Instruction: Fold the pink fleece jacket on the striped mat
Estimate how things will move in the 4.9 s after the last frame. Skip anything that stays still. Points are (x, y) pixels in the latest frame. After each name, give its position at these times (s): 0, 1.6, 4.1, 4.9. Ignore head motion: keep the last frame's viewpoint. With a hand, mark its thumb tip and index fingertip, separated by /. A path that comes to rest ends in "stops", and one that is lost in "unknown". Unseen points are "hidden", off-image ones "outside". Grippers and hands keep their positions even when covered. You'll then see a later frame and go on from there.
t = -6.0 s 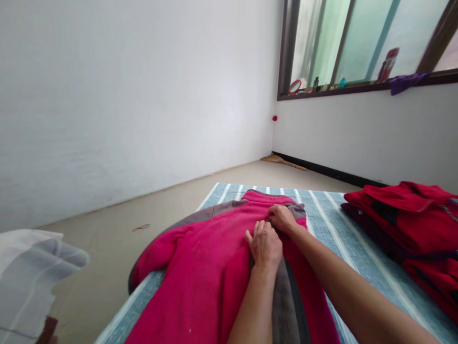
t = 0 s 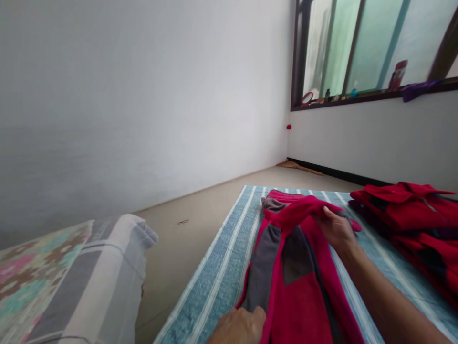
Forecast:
pink and grey fleece jacket: (292, 260) (307, 285) (300, 252) (300, 254)
left hand: (265, 334)/(265, 338) outside/(281, 316) unknown
right hand: (323, 208)/(323, 205) (309, 295)/(307, 299) (261, 195)/(263, 193) (268, 193)/(269, 192)

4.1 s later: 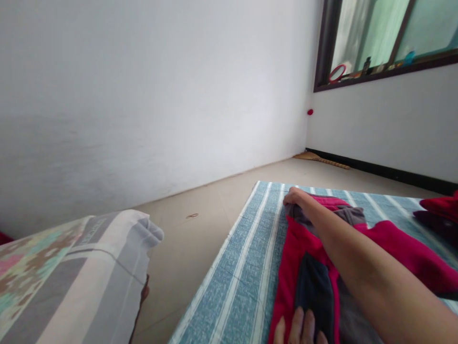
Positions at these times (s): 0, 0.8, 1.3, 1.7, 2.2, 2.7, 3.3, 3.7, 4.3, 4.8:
pink and grey fleece jacket: (336, 282) (333, 279) (334, 270) (335, 264) (335, 264) (331, 265) (334, 268) (330, 262) stops
right hand: (279, 195)/(282, 193) (287, 192)/(289, 191) (290, 198)/(294, 198) (357, 235)/(358, 239) unknown

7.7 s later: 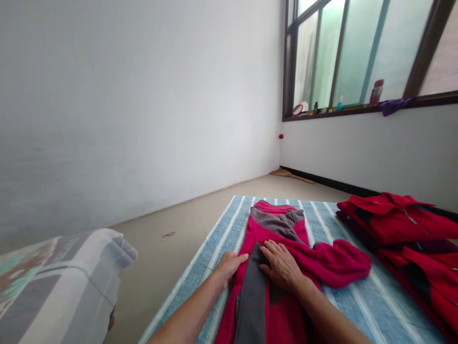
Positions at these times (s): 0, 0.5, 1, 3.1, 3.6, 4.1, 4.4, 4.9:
pink and grey fleece jacket: (276, 268) (276, 274) (276, 277) (279, 261) (280, 264) (278, 257) (279, 251) (282, 258)
right hand: (262, 267)/(259, 249) (257, 278)/(257, 260) (293, 294)/(286, 286) unknown

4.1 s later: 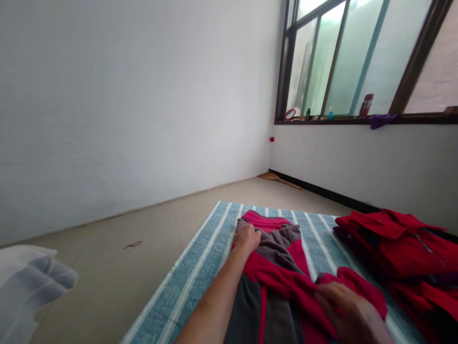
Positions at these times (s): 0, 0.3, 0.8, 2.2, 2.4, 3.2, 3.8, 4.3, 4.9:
pink and grey fleece jacket: (272, 291) (273, 282) (275, 287) (276, 285) (275, 284) (273, 279) stops
left hand: (259, 232)/(254, 232) (246, 219)/(247, 217) (249, 223)/(251, 215) unknown
right hand: (312, 284)/(307, 286) (283, 223)/(280, 225) (271, 222)/(271, 217) (289, 220)/(290, 219) (289, 221)/(291, 221) (266, 211)/(263, 211) (257, 201)/(261, 207) (263, 222)/(256, 218) (263, 222)/(258, 224)

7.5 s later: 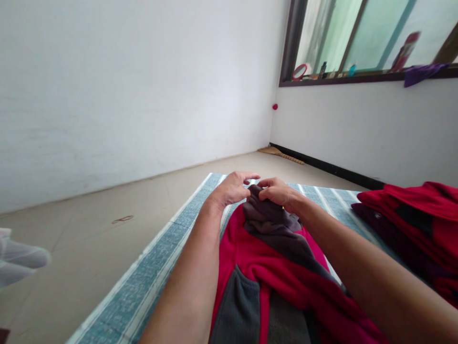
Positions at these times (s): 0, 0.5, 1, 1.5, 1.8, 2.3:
left hand: (250, 196)/(264, 181) (242, 193)/(249, 193) (278, 202)/(271, 204) (278, 186)/(263, 193) (279, 185)/(266, 189) (286, 200)/(281, 197)
right hand: (262, 201)/(253, 197) (278, 214)/(270, 209) (284, 219)/(281, 209) (283, 200)/(289, 197) (289, 191)/(291, 190) (288, 197)/(287, 194)

